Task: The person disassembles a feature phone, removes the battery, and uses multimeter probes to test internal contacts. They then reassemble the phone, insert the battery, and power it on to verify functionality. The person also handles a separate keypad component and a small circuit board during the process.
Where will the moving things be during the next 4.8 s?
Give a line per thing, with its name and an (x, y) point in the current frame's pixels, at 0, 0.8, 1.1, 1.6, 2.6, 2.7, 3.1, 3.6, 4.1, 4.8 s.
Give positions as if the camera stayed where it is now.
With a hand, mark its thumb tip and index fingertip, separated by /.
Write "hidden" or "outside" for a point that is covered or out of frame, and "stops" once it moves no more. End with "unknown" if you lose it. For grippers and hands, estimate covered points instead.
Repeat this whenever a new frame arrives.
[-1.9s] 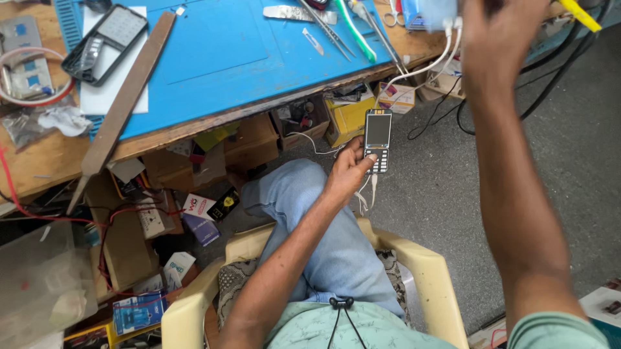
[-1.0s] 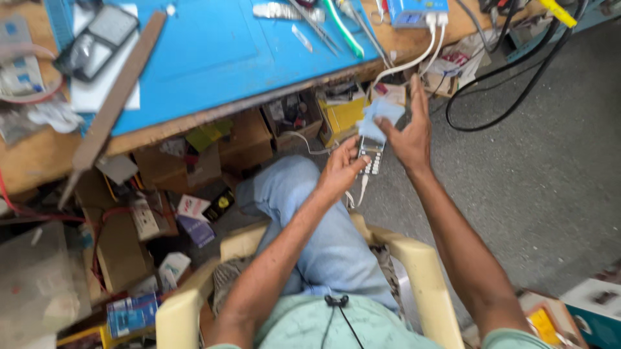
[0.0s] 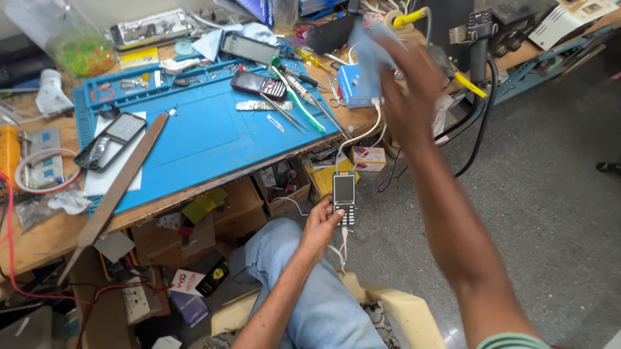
feature phone circuit board with screen: (343, 199) (342, 200) (351, 197) (359, 195) (350, 200) stops
light blue cleaning cloth: (371, 53) (301, 63) stops
white charging cable: (344, 238) (343, 231) (352, 230) (359, 227) (354, 230) (354, 231) (355, 229) (355, 233) stops
left hand: (344, 212)/(345, 196) (341, 216)/(340, 212) (349, 210)/(349, 207) (352, 215)/(351, 216) stops
right hand: (375, 59)/(373, 34) (346, 220)/(347, 214) (353, 216)/(352, 210) (360, 215)/(361, 213) (354, 216)/(351, 213) (353, 215)/(351, 213) (355, 216)/(353, 219) (355, 217)/(354, 219) (357, 214)/(354, 213) (356, 218)/(354, 218)

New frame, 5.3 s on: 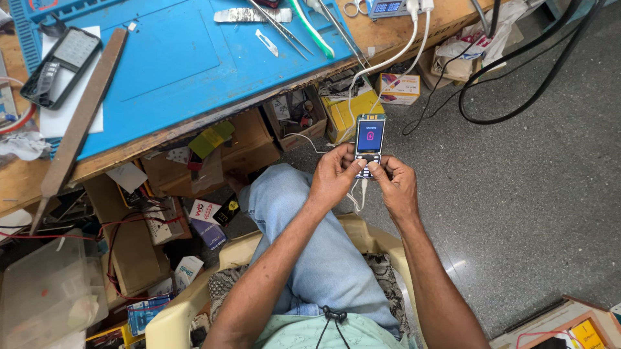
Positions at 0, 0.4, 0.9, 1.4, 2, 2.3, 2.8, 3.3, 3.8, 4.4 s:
feature phone circuit board with screen: (369, 145) (369, 146) (370, 146) (359, 132) (207, 123) (93, 160) (174, 215) (163, 215) (155, 212) (174, 192)
white charging cable: (364, 187) (364, 188) (365, 187) (362, 176) (332, 183) (320, 158) (331, 89) stops
black phone front housing with keypad: (61, 67) (61, 67) (61, 67) (61, 67) (61, 67) (61, 67) (64, 80) (76, 74) (82, 61) (157, 53)
left hand: (364, 162)/(363, 157) (364, 162)/(365, 157) (364, 161)/(364, 156) (357, 149)/(354, 145) (206, 129)/(199, 109) (113, 178)/(96, 150) (178, 231)/(173, 204) (166, 231)/(166, 203) (135, 231)/(154, 195) (141, 196)/(173, 167)
right hand: (369, 164)/(367, 164) (370, 164)/(368, 164) (370, 164)/(367, 164) (370, 164)/(366, 161) (351, 181)/(349, 180) (344, 145)/(340, 136) (82, 61)/(56, 67) (65, 44)/(69, 49) (124, 61)/(69, 41) (209, 110)/(190, 87)

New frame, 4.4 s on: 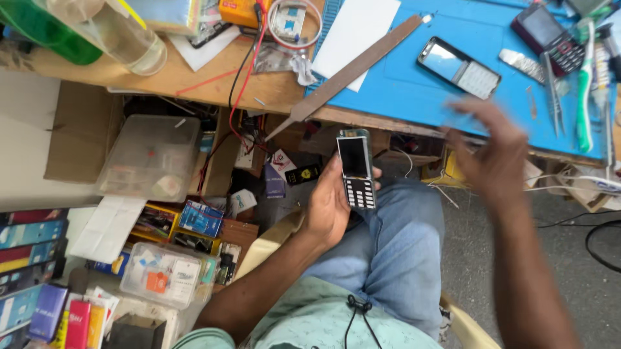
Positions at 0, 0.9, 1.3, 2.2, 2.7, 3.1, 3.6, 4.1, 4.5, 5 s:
feature phone circuit board with screen: (356, 170) (362, 173) (365, 174) (350, 147) (344, 124) (341, 128) (484, 53) (459, 63) (476, 71) (450, 152)
black phone front housing with keypad: (459, 69) (459, 69) (459, 69) (459, 69) (459, 69) (459, 69) (459, 69) (459, 69) (477, 76) (453, 159)
silver phone battery: hidden (364, 183) (366, 185) (407, 91) stops
dark phone back frame: hidden (362, 158) (366, 161) (349, 146) (361, 92) (356, 41) (358, 45) stops
left hand: (336, 158)/(363, 147) (341, 152)/(375, 159) (345, 155)/(378, 151) (318, 133)/(352, 108) (308, 116)/(334, 80) (299, 121)/(331, 82) (390, 79)/(387, 32) (377, 124)/(373, 81) (412, 125)/(409, 85) (405, 134)/(427, 106)
right hand: (438, 127)/(448, 104) (386, 174)/(377, 144) (387, 177)/(381, 148) (402, 109)/(416, 89) (378, 129)/(392, 100) (364, 85)/(376, 56) (471, 92)/(497, 49) (463, 90)/(480, 51) (474, 105)/(500, 66) (456, 186)/(475, 141)

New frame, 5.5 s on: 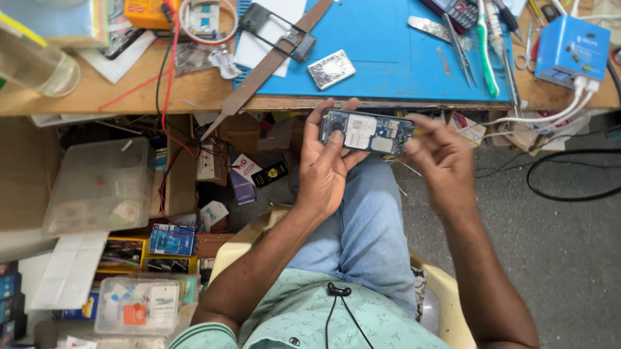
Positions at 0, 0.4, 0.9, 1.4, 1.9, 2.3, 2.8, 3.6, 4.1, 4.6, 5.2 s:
feature phone circuit board with screen: (366, 132) (358, 177) (357, 211) (353, 230) (351, 239) (351, 236) (348, 241) (349, 245) (346, 243) stops
black phone front housing with keypad: (367, 135) (361, 181) (362, 213) (358, 231) (354, 240) (355, 236) (351, 241) (352, 245) (349, 243) stops
left hand: (339, 137)/(333, 106) (358, 179)/(357, 161) (362, 214)/(357, 204) (365, 225)/(359, 220) (362, 231)/(358, 226) (362, 227)/(360, 220) (361, 230)/(358, 228) (358, 232)/(358, 228) (354, 233)/(354, 227) (361, 248)/(349, 234) (360, 250)/(346, 231)
right hand: (398, 144)/(405, 117) (382, 188)/(380, 166) (385, 213)/(374, 195) (376, 229)/(369, 210) (371, 237)/(369, 220) (371, 230)/(368, 216) (366, 235)/(365, 219) (368, 234)/(363, 222) (369, 233)/(361, 224) (365, 240)/(357, 229) (363, 241)/(356, 230)

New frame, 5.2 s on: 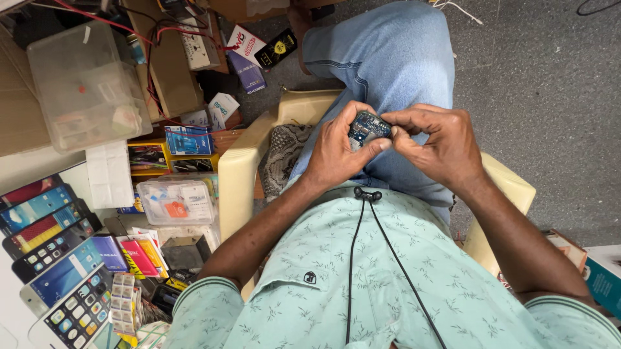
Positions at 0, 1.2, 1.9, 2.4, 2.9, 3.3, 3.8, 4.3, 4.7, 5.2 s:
feature phone circuit board with screen: (369, 131) (371, 136) (368, 151) (364, 151) (367, 123) (365, 104) (355, 85) (363, 102) (368, 97) (308, 45)
black phone front housing with keypad: (371, 133) (373, 138) (370, 153) (366, 153) (367, 125) (367, 105) (355, 86) (363, 99) (368, 97) (309, 46)
left hand: (390, 141)/(372, 119) (391, 149)/(374, 116) (371, 137)/(371, 132) (367, 135)/(369, 130) (361, 125)/(361, 119) (360, 117)/(356, 119) (355, 102)/(348, 87) (357, 106)/(348, 87) (362, 90)/(360, 87) (290, 35)/(301, 11)
right hand: (394, 130)/(386, 116) (394, 136)/(386, 119) (389, 134)/(381, 122) (386, 136)/(381, 118) (380, 128)/(378, 107) (378, 120)/(378, 100) (381, 123)/(375, 99) (378, 108)/(390, 67) (373, 94)/(379, 45) outside

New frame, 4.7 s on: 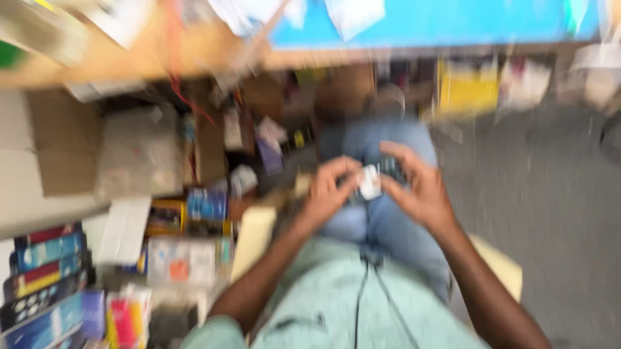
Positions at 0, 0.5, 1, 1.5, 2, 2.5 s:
feature phone circuit board with screen: (372, 180) (329, 140) (325, 112) (345, 105) (385, 85) (389, 58)
black phone front housing with keypad: (372, 180) (329, 141) (323, 115) (343, 105) (385, 81) (389, 55)
dark phone back frame: hidden outside (326, 101) (343, 101) (385, 80) (390, 51)
left hand: (367, 175)/(365, 173) (317, 133)/(326, 119) (284, 111)/(306, 77) (320, 105)/(328, 71) (366, 74)/(370, 46) (388, 24)/(388, 5)
right hand: (375, 178)/(380, 145) outside (350, 143)/(363, 93) (351, 153)/(374, 108) (400, 65)/(407, 41) (406, 54)/(414, 10)

